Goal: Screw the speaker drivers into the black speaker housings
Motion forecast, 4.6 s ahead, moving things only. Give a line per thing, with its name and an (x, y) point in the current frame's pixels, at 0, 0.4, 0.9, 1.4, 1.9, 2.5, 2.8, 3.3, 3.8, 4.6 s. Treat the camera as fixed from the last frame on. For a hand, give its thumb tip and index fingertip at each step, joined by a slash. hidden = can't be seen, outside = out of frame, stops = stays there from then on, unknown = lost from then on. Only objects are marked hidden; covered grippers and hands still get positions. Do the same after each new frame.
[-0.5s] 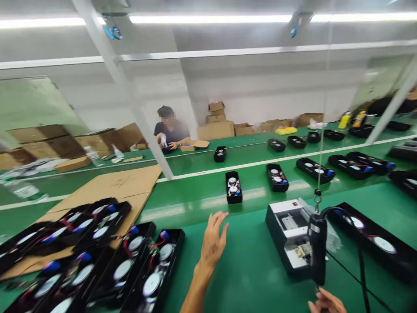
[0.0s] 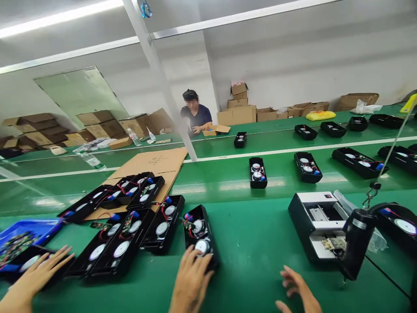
black electric screwdriver: (356, 243) (356, 243) (356, 243) (356, 243) (356, 243) (356, 243) (356, 243) (356, 236) (368, 246) (364, 229)
black speaker housing with two drivers: (199, 237) (261, 276) (271, 269) (273, 273) (273, 272) (272, 249) (273, 250) (269, 270) (267, 267) (272, 263)
left hand: (208, 270)/(214, 256) (261, 302)/(269, 285) (229, 286)/(238, 285) (256, 291)/(258, 276) (261, 298)/(263, 285) (263, 269)/(255, 263) (263, 271)/(258, 264) (256, 287)/(257, 283) (255, 281)/(255, 280) (263, 276)/(265, 278)

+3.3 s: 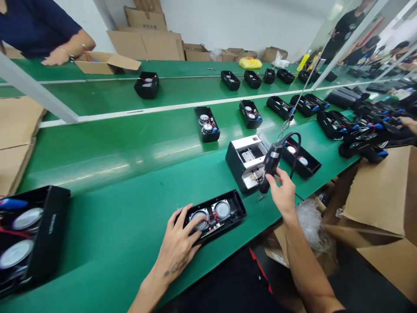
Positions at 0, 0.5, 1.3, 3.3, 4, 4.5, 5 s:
black electric screwdriver: (270, 169) (276, 174) (275, 163) (247, 210) (293, 186) (268, 170) (268, 170)
black speaker housing with two drivers: (212, 218) (211, 216) (215, 212) (212, 215) (214, 214) (216, 206) (217, 214)
left hand: (201, 239)/(201, 237) (198, 236)/(198, 236) (206, 228)/(208, 229) (213, 232)/(213, 229) (210, 229)/(209, 231) (211, 219)/(205, 213) (211, 229)/(208, 230)
right hand: (268, 176)/(275, 170) (259, 181)/(265, 177) (257, 171)/(265, 170) (206, 226)/(216, 210) (268, 181)/(280, 174) unknown

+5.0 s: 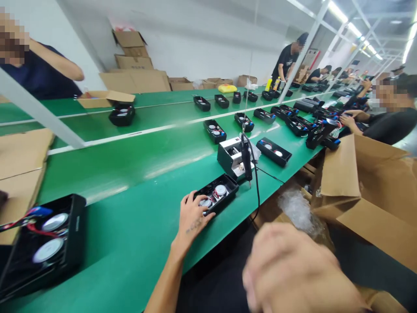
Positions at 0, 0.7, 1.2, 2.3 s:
left hand: (211, 212)/(208, 213) (203, 218)/(202, 215) (199, 216)/(197, 207) (197, 221)/(181, 207)
right hand: (270, 258)/(255, 257) (217, 201)/(214, 205) (217, 192)/(215, 197) (217, 193)/(211, 197)

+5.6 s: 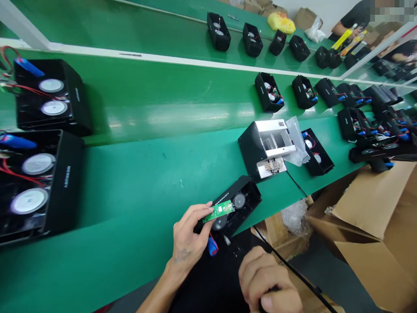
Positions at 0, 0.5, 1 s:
left hand: (212, 215)/(212, 212) (213, 217)/(214, 216) (207, 214)/(206, 203)

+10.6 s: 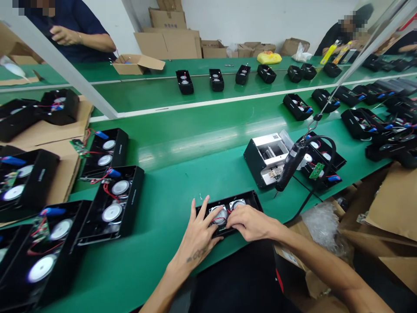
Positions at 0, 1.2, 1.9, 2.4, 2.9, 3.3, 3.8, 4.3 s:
black electric screwdriver: (291, 165) (291, 165) (291, 165) (291, 165) (291, 165) (291, 171) (310, 178) (328, 158)
black speaker housing with two drivers: (229, 213) (228, 202) (231, 204) (230, 200) (232, 204) (229, 209) (228, 208) (232, 207)
left hand: (220, 234)/(220, 227) (220, 217)/(213, 215) (220, 226)/(221, 221) (223, 218)/(213, 216) (221, 224)/(219, 220) (220, 223)/(219, 224) (217, 220)/(217, 221) (225, 221)/(225, 224)
right hand: (233, 225)/(226, 232) (222, 216)/(214, 208) (227, 224)/(221, 216) (221, 217)/(218, 208) (231, 213)/(225, 204) (281, 169)/(288, 162) (317, 180)/(294, 167) (305, 153)/(307, 156)

